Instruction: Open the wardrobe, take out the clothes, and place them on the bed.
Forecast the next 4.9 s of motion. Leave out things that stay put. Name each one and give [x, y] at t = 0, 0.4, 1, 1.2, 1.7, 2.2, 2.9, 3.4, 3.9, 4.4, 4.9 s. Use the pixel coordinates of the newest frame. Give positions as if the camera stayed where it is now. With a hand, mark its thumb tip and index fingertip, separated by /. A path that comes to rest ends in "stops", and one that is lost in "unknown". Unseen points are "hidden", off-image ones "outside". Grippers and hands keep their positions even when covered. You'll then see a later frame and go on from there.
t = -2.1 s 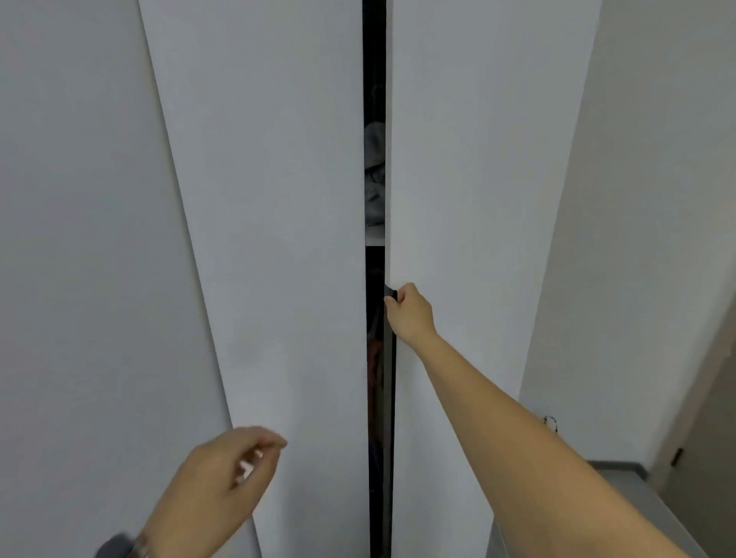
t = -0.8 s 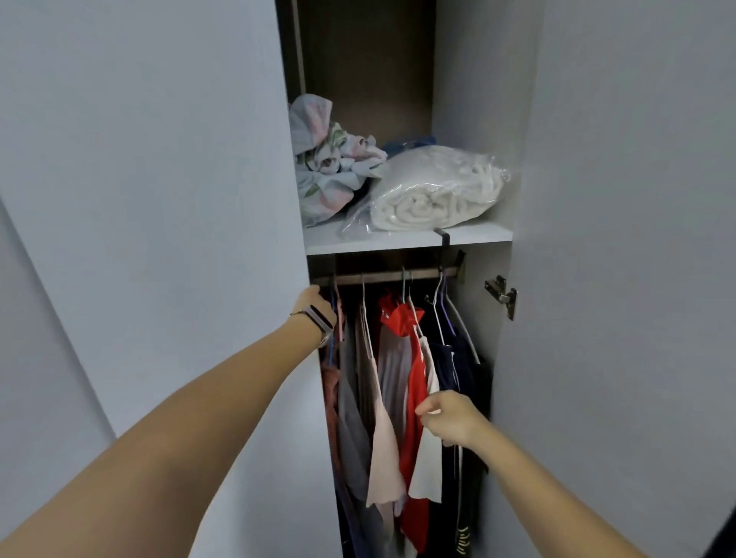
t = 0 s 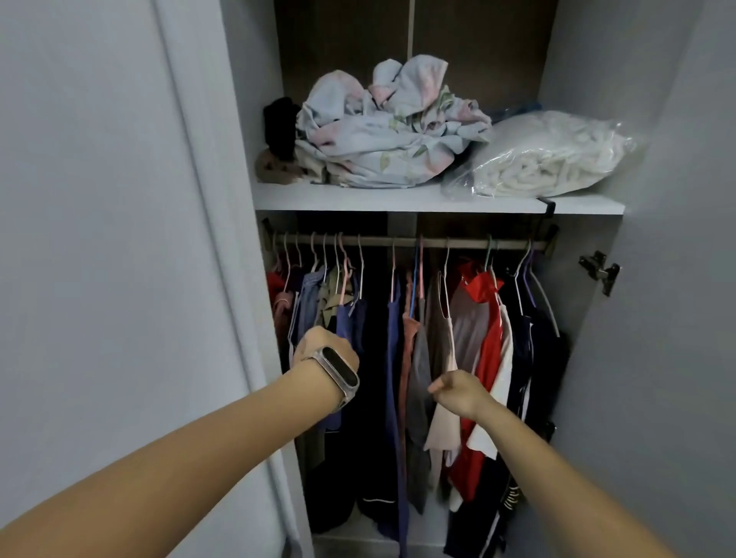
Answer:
rust pants on blue hanger: [407, 391] [407, 391] [407, 391] [407, 391] [416, 368] [438, 362] [445, 382] [494, 425] outside hidden hidden
gray pants on pink hanger: [420, 414] [420, 414] [420, 387] [418, 381] [449, 357] [474, 371] [483, 390] [518, 396] outside hidden hidden
left hand: [342, 357]/[336, 352] [407, 334]/[411, 341] [390, 315]/[394, 311] [387, 306]/[394, 301] [426, 299]/[423, 297] [442, 280]/[440, 292] [430, 315]/[430, 315] [483, 327]/[490, 327] outside unknown
right hand: [438, 393]/[428, 393] [451, 361]/[445, 357] [410, 301]/[413, 297] [411, 285]/[410, 302] [440, 275]/[451, 289] [464, 286]/[458, 293] [448, 320]/[453, 322] [517, 352]/[524, 370] outside unknown

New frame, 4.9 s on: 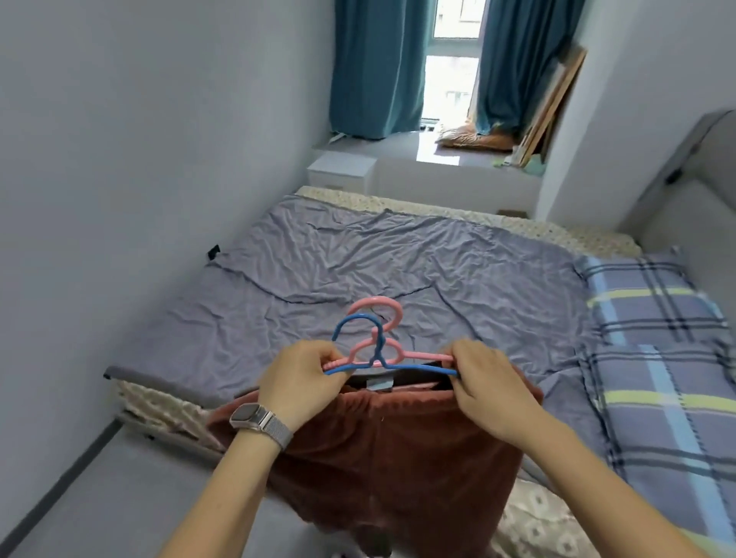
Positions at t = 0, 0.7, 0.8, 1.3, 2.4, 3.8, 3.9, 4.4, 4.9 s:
rust pants on blue hanger: [385, 460] [399, 320] [402, 314] [397, 338] stops
gray pants on pink hanger: [385, 381] [403, 280] [413, 268] [399, 289] [359, 408] stops
left hand: [352, 366]/[335, 382] [397, 235]/[382, 241] [395, 231]/[386, 220] [360, 283]/[361, 277] [155, 466]/[117, 451] unknown
right hand: [457, 376]/[448, 368] [443, 248]/[446, 251] [446, 234]/[450, 238] [424, 269]/[430, 268] [225, 377]/[225, 357] unknown

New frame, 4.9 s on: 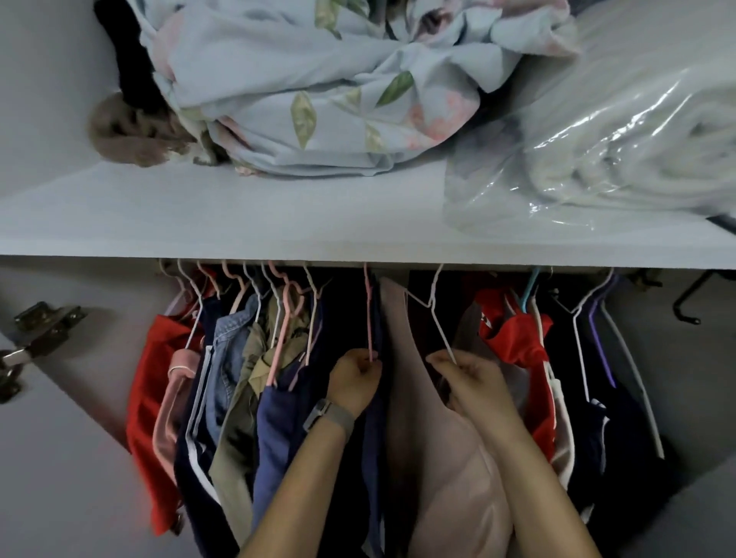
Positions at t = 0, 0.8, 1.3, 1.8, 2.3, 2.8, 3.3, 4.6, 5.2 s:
pale pink top on white hanger: [449, 460] [458, 484] outside outside hidden hidden hidden hidden hidden
blue pants on pink hanger: [374, 460] [398, 492] [431, 557] outside outside hidden hidden hidden hidden
left hand: [379, 364]/[377, 357] [407, 428]/[413, 417] [399, 427]/[379, 360] outside unknown
right hand: [437, 361]/[426, 363] [408, 369]/[407, 364] [435, 492]/[450, 487] outside unknown

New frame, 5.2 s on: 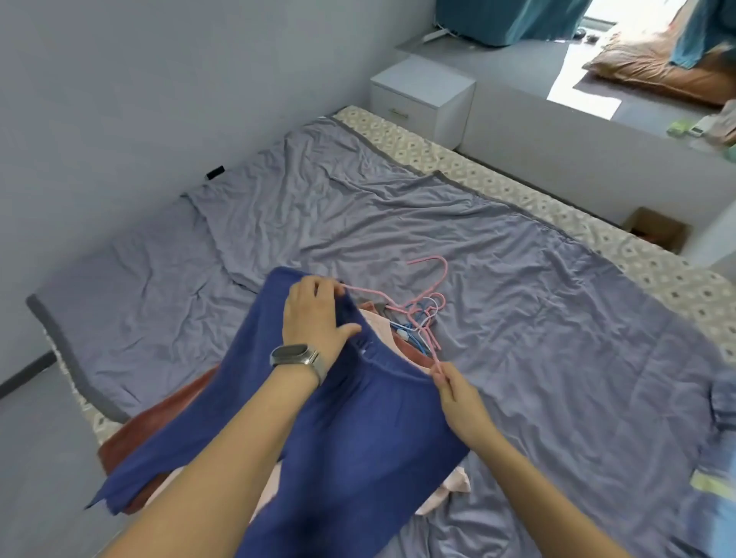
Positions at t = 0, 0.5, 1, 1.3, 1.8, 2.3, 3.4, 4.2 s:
blue pants on pink hanger: [345, 431] [329, 426] [329, 426] [329, 426] [329, 426] hidden hidden hidden
left hand: [356, 326]/[339, 298] [245, 421]/[249, 431] outside/[53, 493] outside unknown
right hand: [435, 371]/[430, 383] [417, 407]/[412, 371] [230, 527]/[239, 473] outside/[81, 531] outside unknown

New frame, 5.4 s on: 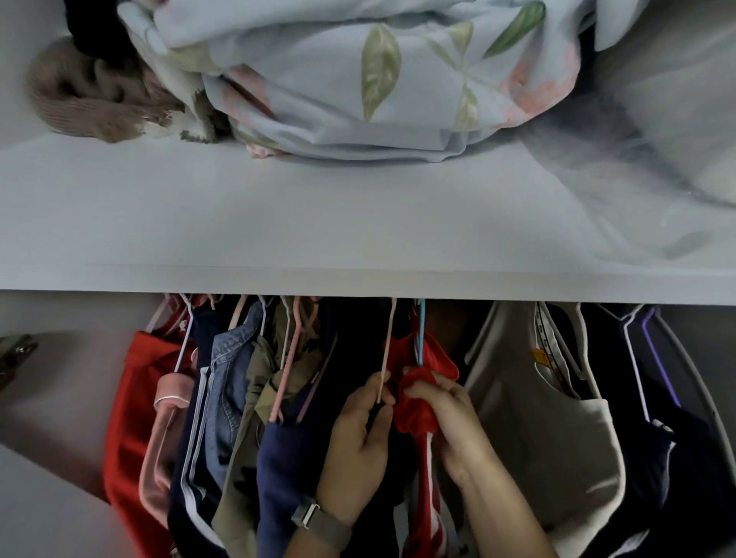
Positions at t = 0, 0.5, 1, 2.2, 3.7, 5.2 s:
red and gray jacket on teal hanger: [423, 449] [401, 444] [452, 447] outside hidden hidden
navy velvet top on cream hanger: [368, 483] [362, 494] [386, 474] outside hidden hidden
left hand: [390, 407]/[400, 376] [381, 408]/[390, 383] [348, 349]/[357, 330] outside unknown
right hand: [402, 390]/[394, 375] [380, 356]/[372, 353] [393, 378]/[397, 359] outside unknown

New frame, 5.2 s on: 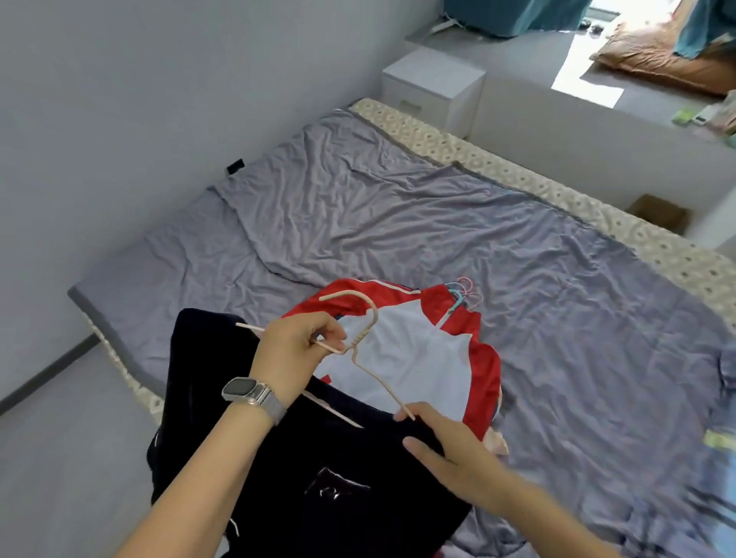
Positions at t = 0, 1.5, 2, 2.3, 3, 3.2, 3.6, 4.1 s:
navy velvet top on cream hanger: [311, 460] [237, 547] [237, 547] hidden hidden hidden hidden hidden
left hand: [336, 349]/[347, 346] outside unknown
right hand: [403, 443]/[395, 430] outside/[149, 535] outside unknown

